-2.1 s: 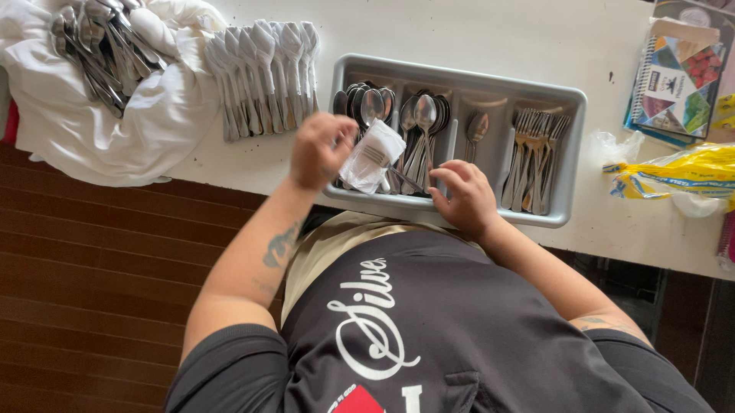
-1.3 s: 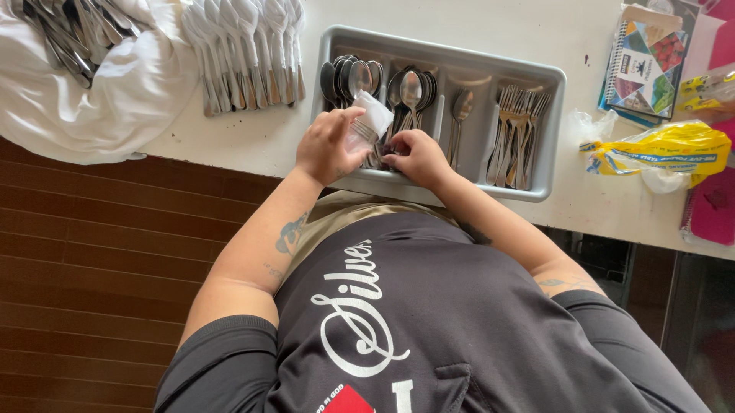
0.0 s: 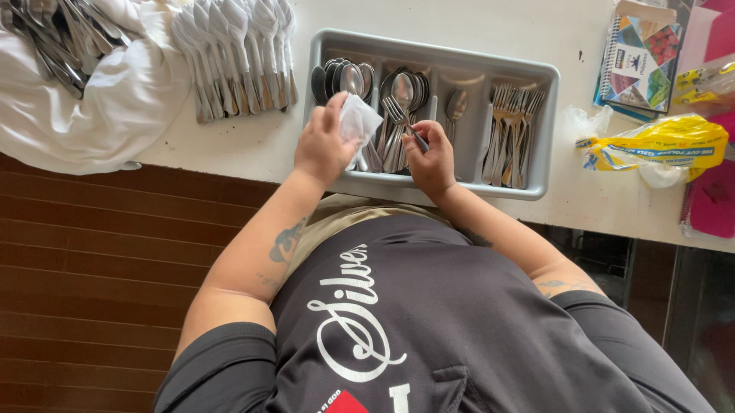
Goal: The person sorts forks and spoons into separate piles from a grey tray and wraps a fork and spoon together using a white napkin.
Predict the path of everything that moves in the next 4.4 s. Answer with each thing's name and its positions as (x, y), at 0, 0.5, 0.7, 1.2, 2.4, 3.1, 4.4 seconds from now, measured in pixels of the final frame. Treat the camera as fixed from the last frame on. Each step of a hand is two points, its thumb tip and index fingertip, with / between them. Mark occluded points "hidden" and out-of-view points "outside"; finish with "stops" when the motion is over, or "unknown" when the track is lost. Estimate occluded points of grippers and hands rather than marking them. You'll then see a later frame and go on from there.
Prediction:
white paper napkin: (358, 124) (357, 121) (355, 119) (353, 121) (351, 122) (349, 123) (315, 113)
metal fork: (408, 126) (407, 128) (406, 126) (403, 129) (397, 128) (394, 131) (374, 148)
left hand: (358, 143)/(343, 97) (360, 151)/(345, 98) (356, 150)/(344, 99) (336, 133)/(330, 111) (338, 140)/(349, 133) (331, 136)/(340, 128) (315, 127)/(315, 99)
right hand: (406, 137)/(414, 130) (404, 138)/(412, 130) (403, 138)/(411, 131) (402, 138)/(408, 131) (401, 138)/(405, 133) (399, 140)/(404, 135) (382, 167)/(373, 140)

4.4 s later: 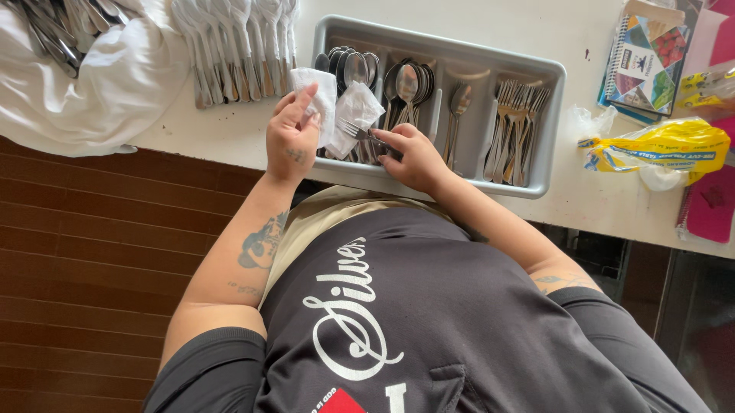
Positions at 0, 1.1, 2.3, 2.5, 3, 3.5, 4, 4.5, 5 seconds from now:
white paper napkin: (316, 101) (371, 147) (363, 139) (360, 137) (355, 135) (355, 137) (354, 138) (364, 144) (366, 150)
metal fork: (374, 140) hidden hidden hidden hidden hidden hidden hidden (356, 125)
left hand: (315, 115)/(316, 87) (364, 170)/(366, 116) (354, 164)/(344, 101) (349, 159)/(338, 97) (333, 158)/(333, 92) (329, 161)/(335, 94) (330, 160)/(335, 97) (361, 156)/(353, 121) (354, 153)/(350, 114)
right hand: (383, 159)/(374, 131) (397, 142)/(382, 132) (383, 167)/(378, 154) (381, 171)/(379, 152) (378, 176)/(375, 155) (387, 165)/(377, 155) (382, 162)/(375, 158) stops

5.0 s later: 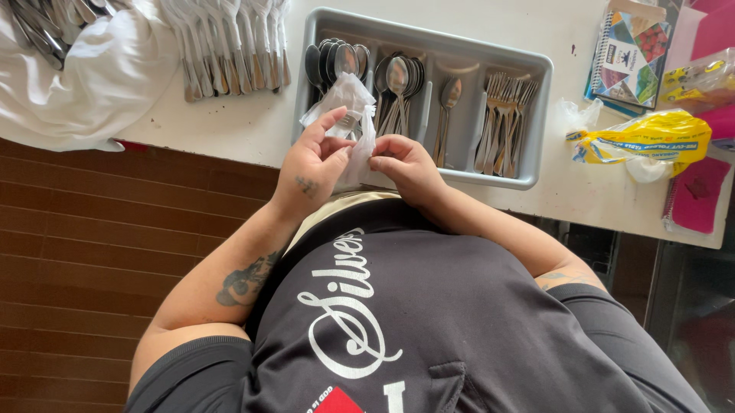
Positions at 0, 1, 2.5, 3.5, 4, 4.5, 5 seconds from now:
white paper napkin: (359, 147) (352, 140) (359, 130) (362, 130) (373, 127) (368, 128) (367, 140)
left hand: (347, 150)/(343, 110) (318, 123)/(342, 112) (359, 136)/(368, 123) (339, 135)/(338, 88) (356, 145)/(346, 100) (357, 157)/(353, 104) (339, 137)/(355, 102)
right hand: (375, 161)/(369, 153) (388, 153)/(377, 138) (382, 145)/(376, 144) (425, 123)/(394, 126) (380, 151)/(394, 130) (376, 159)/(392, 134) (389, 135)/(378, 118)

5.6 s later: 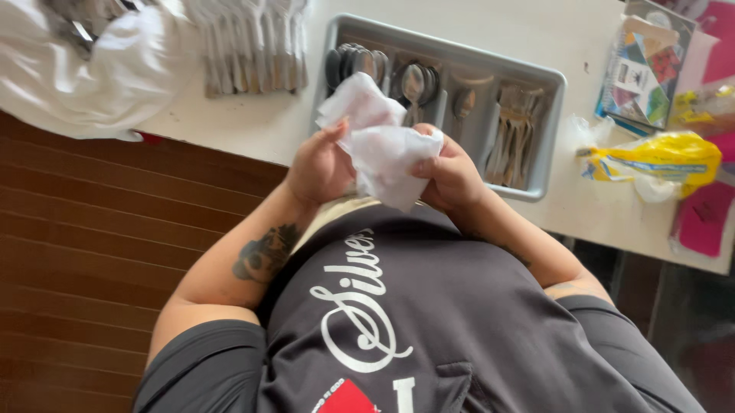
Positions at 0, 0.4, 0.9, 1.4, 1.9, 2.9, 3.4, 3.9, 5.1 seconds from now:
white paper napkin: (385, 151) (373, 162) (373, 152) (382, 169) (398, 143) (388, 137) (371, 124) (366, 132) (385, 126)
left hand: (342, 124)/(378, 107) (332, 113)/(373, 90) (328, 103)/(370, 84) (378, 136)/(397, 112) (364, 125)/(399, 108) (355, 135)/(372, 85) (324, 117)/(334, 66) (330, 100)/(336, 65) (357, 140)/(354, 73)
right hand: (418, 170)/(412, 140) (392, 192)/(400, 179) (398, 201)/(399, 187) (387, 202)/(381, 170) (411, 129)/(419, 114) (442, 119)/(444, 107) (448, 123)/(457, 112) (442, 165)/(444, 147) (470, 115)/(470, 110)

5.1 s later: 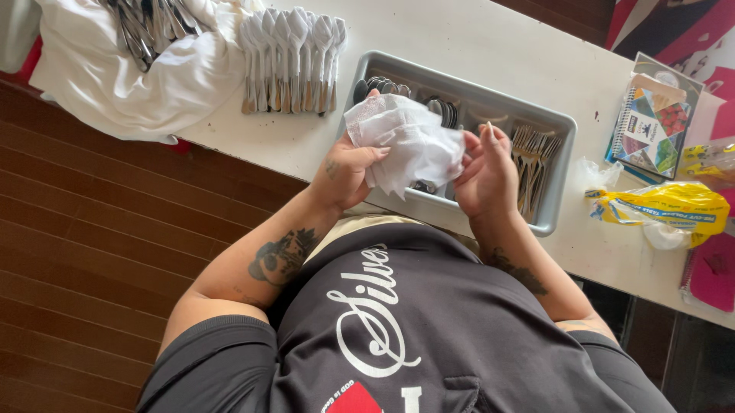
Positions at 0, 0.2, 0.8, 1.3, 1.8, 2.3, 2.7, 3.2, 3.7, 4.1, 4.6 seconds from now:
white paper napkin: (404, 143) (398, 143) (388, 146) (383, 134) (378, 127) (384, 129) (384, 130) (381, 124) (404, 155) (405, 184) (390, 132)
left hand: (378, 153)/(379, 93) (378, 152)/(377, 90) (385, 141)/(405, 120) (374, 136)/(392, 112) (371, 129)/(388, 105) (374, 133)/(392, 109) (373, 131)/(397, 111) (371, 125)/(386, 102) (393, 151)/(415, 132) (410, 185)/(425, 173) (385, 132)/(403, 113)
right hand: (487, 137)/(486, 133) (451, 148)/(460, 138) (382, 210)/(385, 157) (383, 221)/(381, 165) (377, 219)/(368, 178) (381, 223)/(374, 184) (379, 225)/(380, 166) (377, 242)/(367, 183) (383, 211)/(392, 153) (400, 207)/(395, 147) (441, 179)/(492, 122)

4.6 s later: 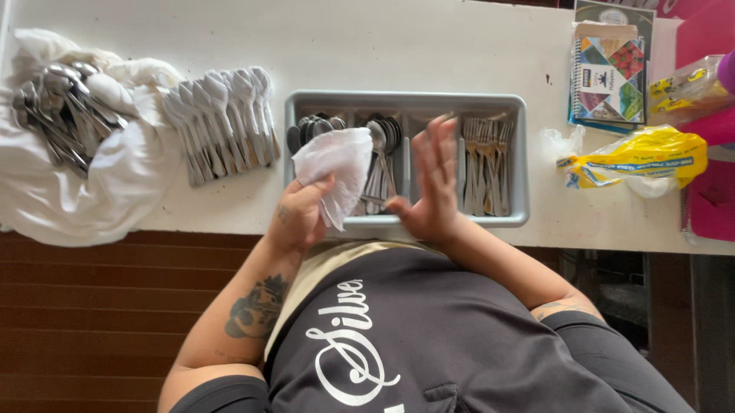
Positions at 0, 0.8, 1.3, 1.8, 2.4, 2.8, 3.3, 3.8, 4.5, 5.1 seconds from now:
white paper napkin: (335, 170) (370, 177) (380, 161) (331, 163) (348, 169) (354, 169) (369, 158) (379, 157) (429, 146) (434, 148)
metal spoon: hidden hidden hidden (442, 146) (535, 147) (541, 133) (407, 182) (415, 185) (420, 191) (421, 194)
metal fork: hidden hidden hidden hidden (518, 155) (529, 132) (408, 185) (415, 187) (420, 196) (422, 198)
left hand: (328, 173)/(343, 148) (347, 183)/(365, 147) (355, 172)/(381, 132) (320, 168)/(329, 141) (342, 174)/(352, 155) (348, 175)/(356, 156) (364, 158)/(376, 140) (362, 138)/(389, 132) (418, 152)/(424, 93) (428, 151)/(420, 64)
right hand: (392, 203)/(419, 139) (414, 133)/(413, 121) (470, 112)/(469, 107) (444, 156)/(447, 157) (513, 167)/(519, 171) (530, 154)/(542, 147) (426, 203)/(406, 183) (428, 201)/(407, 182) (436, 167)/(456, 139) (468, 130)/(479, 112)

